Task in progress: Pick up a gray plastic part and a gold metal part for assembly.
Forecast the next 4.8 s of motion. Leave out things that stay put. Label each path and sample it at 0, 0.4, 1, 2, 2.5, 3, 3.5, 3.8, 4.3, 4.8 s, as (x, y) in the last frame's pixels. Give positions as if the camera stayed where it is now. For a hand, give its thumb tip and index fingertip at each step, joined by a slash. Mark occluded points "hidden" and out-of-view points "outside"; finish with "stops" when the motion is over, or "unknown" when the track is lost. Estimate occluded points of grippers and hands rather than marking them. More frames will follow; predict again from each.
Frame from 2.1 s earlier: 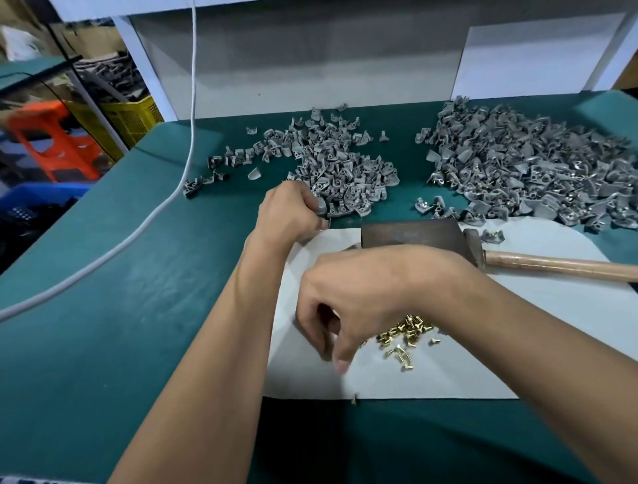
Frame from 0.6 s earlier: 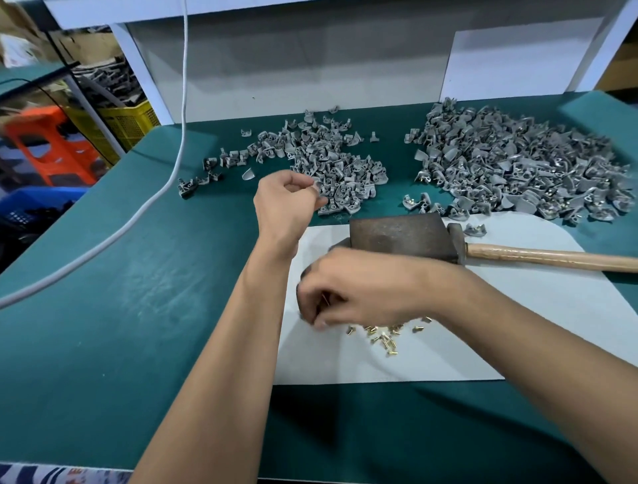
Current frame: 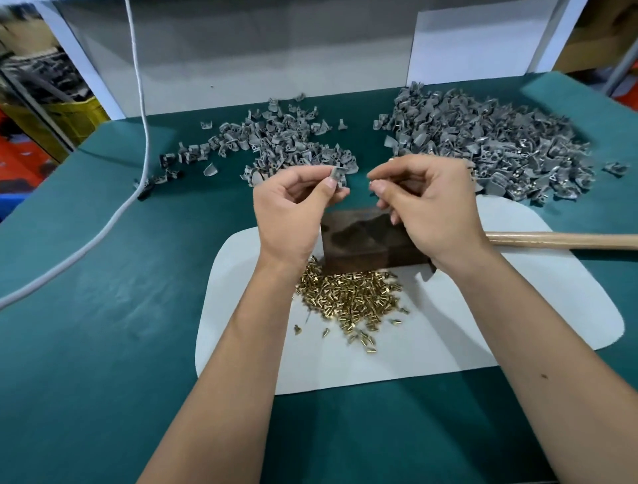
small gray plastic part: (338, 178) (358, 188) (365, 190) (363, 195) (365, 203) (364, 201) (363, 194) (369, 193) (363, 185) (361, 194)
small gold rivet: (371, 181) (364, 190) (370, 190) (369, 192) (370, 200) (370, 201) (368, 196) (367, 193) (365, 187) (364, 196)
left hand: (329, 184)/(332, 174) (350, 194)/(354, 185) (359, 195)/(360, 184) (364, 209)/(359, 180) (365, 212)/(365, 187) (366, 214)/(365, 183) (366, 211)/(364, 182) (357, 197)/(363, 177) (364, 204)/(361, 177) (364, 213)/(358, 187)
right hand: (374, 186)/(368, 176) (368, 193)/(374, 172) (377, 187)/(381, 178) (375, 190)/(381, 176) (378, 199)/(388, 191) (377, 200)/(387, 199) (379, 199)/(373, 181) (376, 188)/(371, 184) (378, 185)/(376, 183) (375, 194)/(371, 193)

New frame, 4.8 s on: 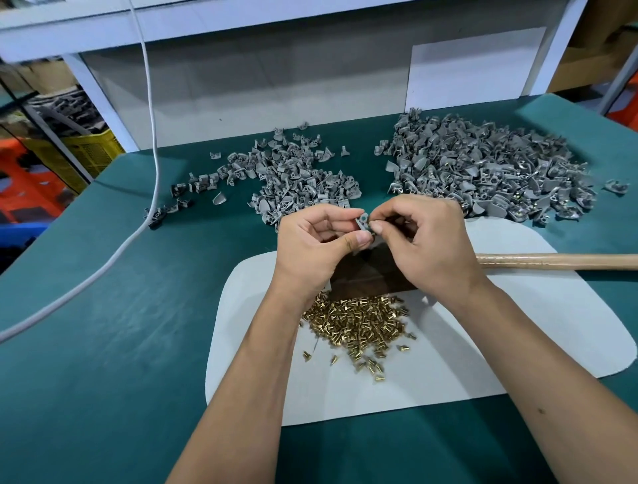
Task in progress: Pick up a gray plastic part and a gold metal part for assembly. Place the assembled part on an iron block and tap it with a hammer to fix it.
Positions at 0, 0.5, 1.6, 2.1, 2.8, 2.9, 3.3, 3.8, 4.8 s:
wooden-handled hammer: (538, 261) (538, 261) (555, 259) (571, 253) (558, 271) (573, 287) (578, 257) (585, 287) (581, 273)
small gray plastic part: (364, 222) (383, 229) (387, 245) (386, 245) (385, 244) (385, 247) (385, 245) (385, 248) (381, 242)
small gold rivet: (367, 224) (384, 225) (386, 243) (384, 243) (384, 242) (384, 242) (385, 243) (383, 241) (381, 239)
left hand: (367, 240)/(361, 216) (379, 242)/(377, 229) (376, 251)/(376, 248) (376, 252)/(374, 248) (378, 252)/(377, 247) (378, 253)/(377, 246) (380, 252)/(379, 246) (380, 251)/(379, 246) (374, 243)/(381, 243)
right hand: (377, 221)/(373, 221) (394, 222)/(387, 221) (428, 193)/(434, 212) (411, 196)/(416, 205) (415, 194)/(424, 204) (406, 215)/(418, 225) (421, 187)/(429, 200) (408, 207)/(418, 218) (449, 264)/(455, 263)

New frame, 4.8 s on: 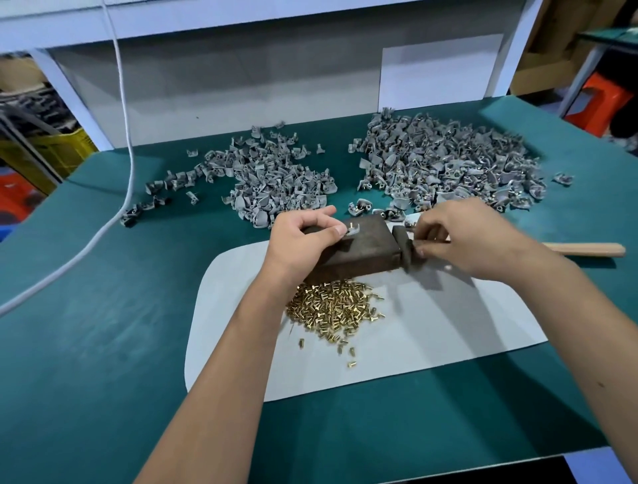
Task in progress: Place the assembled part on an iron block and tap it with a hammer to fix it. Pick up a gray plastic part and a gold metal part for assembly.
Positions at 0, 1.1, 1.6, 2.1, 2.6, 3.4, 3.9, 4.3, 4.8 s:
wooden-handled hammer: (518, 248) (474, 248) stops
small gray plastic part: (351, 231) (406, 176) hidden hidden hidden hidden hidden hidden hidden
small gray plastic part: hidden hidden (263, 231) (268, 223) (316, 202) (337, 217) (337, 214) (336, 209) (346, 206)
left hand: (345, 232)/(350, 231) (282, 232)/(287, 219) (276, 237)/(273, 225) (264, 230)/(263, 220) (310, 207)/(312, 196) (334, 231)/(334, 210) (337, 231)/(333, 212) (334, 221)/(332, 200) (336, 214)/(334, 200)
right hand: (415, 250)/(420, 249) (396, 188)/(393, 166) (272, 319)/(270, 316) (275, 311)/(267, 321) (346, 209)/(341, 206) (348, 220)/(355, 200) (357, 217)/(358, 222) (346, 210)/(353, 200) (357, 199)/(356, 202)

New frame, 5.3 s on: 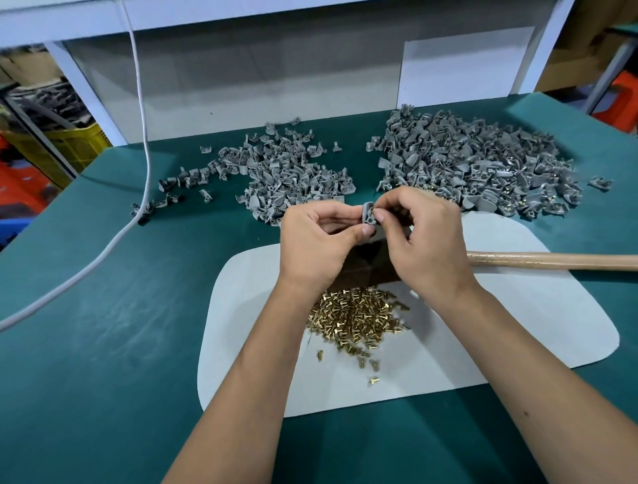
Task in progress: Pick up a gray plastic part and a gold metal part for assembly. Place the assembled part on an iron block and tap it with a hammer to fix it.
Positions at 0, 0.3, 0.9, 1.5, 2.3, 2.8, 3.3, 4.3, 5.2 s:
wooden-handled hammer: (531, 260) (531, 260) (531, 260) (571, 257) (549, 241) (540, 271) (527, 251) (526, 248) (554, 257)
small gray plastic part: (369, 214) (370, 215) (369, 219) (364, 237) (365, 237) (363, 241) (363, 238) (362, 239) (359, 232)
small gold rivet: (372, 217) (373, 217) (369, 226) (365, 235) (365, 235) (364, 236) (363, 236) (362, 237) (358, 228)
left hand: (371, 234)/(368, 214) (373, 235)/(369, 219) (366, 221)/(365, 209) (361, 245)/(358, 239) (359, 246)/(358, 238) (357, 247)/(354, 239) (359, 246)/(356, 239) (357, 246)/(354, 238) (352, 236)/(355, 236)
right hand: (383, 209)/(379, 210) (384, 211)/(381, 212) (407, 205)/(401, 207) (453, 219)/(456, 229) (402, 174)/(409, 189) (379, 209)/(392, 218) (387, 180)/(395, 189) (391, 170)/(399, 178) (442, 263)/(448, 260)

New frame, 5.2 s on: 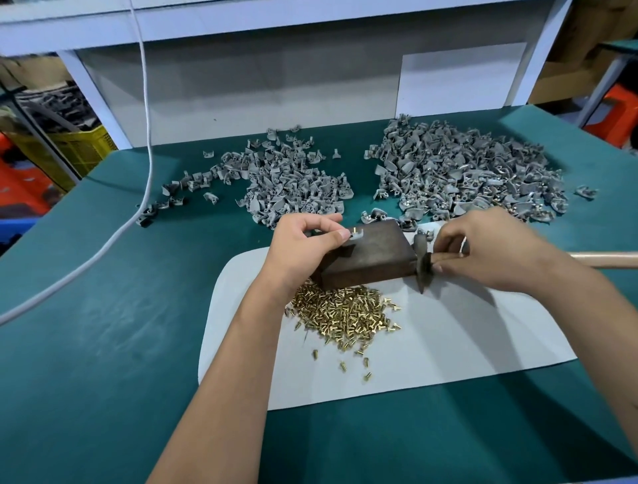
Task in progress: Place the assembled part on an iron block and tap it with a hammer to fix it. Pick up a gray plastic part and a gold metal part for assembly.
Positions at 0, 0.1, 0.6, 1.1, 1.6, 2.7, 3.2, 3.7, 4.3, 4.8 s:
small gray plastic part: (355, 234) (355, 234) (370, 232) (369, 230) (408, 199) hidden hidden hidden hidden hidden
small gray plastic part: hidden hidden hidden hidden (292, 234) (295, 210) (331, 204) (358, 214) (364, 220) (370, 221)
small gold rivet: hidden hidden hidden hidden hidden hidden (343, 228) (361, 217) (367, 219) (372, 217)
left hand: (347, 238)/(351, 238) (347, 237)/(350, 238) (319, 214)/(318, 222) (291, 237)/(300, 224) (304, 241)/(303, 230) (284, 207)/(296, 207) (324, 204)/(332, 198) (349, 215)/(353, 208) (356, 221)/(360, 215) (361, 226)/(366, 222)
right hand: (433, 266)/(439, 262) (433, 245)/(430, 248) (381, 214)/(381, 212) (376, 225)/(364, 211) (402, 210)/(404, 181) (310, 261)/(303, 262) (347, 224)/(351, 221) (365, 217)/(371, 206) (372, 219)/(378, 204) (384, 225)/(379, 209)

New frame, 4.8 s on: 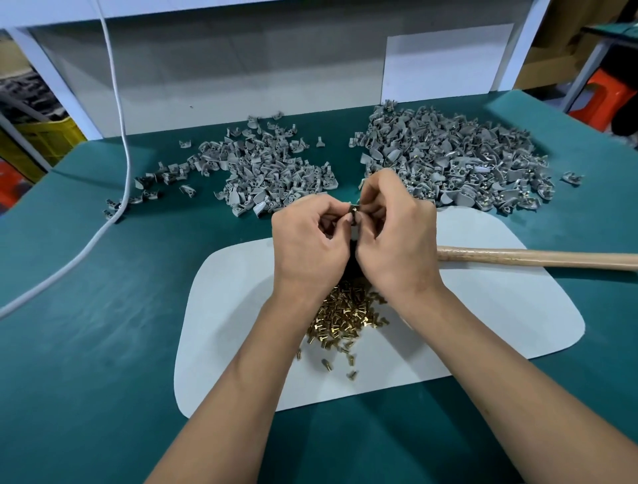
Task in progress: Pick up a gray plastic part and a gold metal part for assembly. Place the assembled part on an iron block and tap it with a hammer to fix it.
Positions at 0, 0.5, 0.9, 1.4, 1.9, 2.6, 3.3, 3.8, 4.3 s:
wooden-handled hammer: (518, 257) (518, 257) (518, 257) (518, 257) (518, 257) (518, 257) (527, 258) (527, 237) (513, 248)
small gray plastic part: (354, 213) (350, 213) (344, 209) (346, 205) (343, 209) (349, 213) (346, 233) stops
small gold rivet: (356, 209) (353, 210) (348, 210) (349, 208) (346, 211) (351, 213) (346, 230) stops
left hand: (345, 219)/(350, 214) (349, 228)/(349, 202) (345, 221)/(346, 204) (344, 223)/(340, 192) (345, 229)/(339, 205) (355, 231)/(350, 209) (339, 236)/(336, 228) (341, 239)/(339, 236) (349, 236)/(346, 224)
right hand: (369, 217)/(363, 201) (360, 214)/(368, 191) (360, 205)/(357, 201) (359, 207)/(358, 207) (357, 210)/(355, 212) (364, 214)/(359, 215) (425, 264)/(423, 251) (421, 197)/(421, 213) (397, 204)/(396, 201)

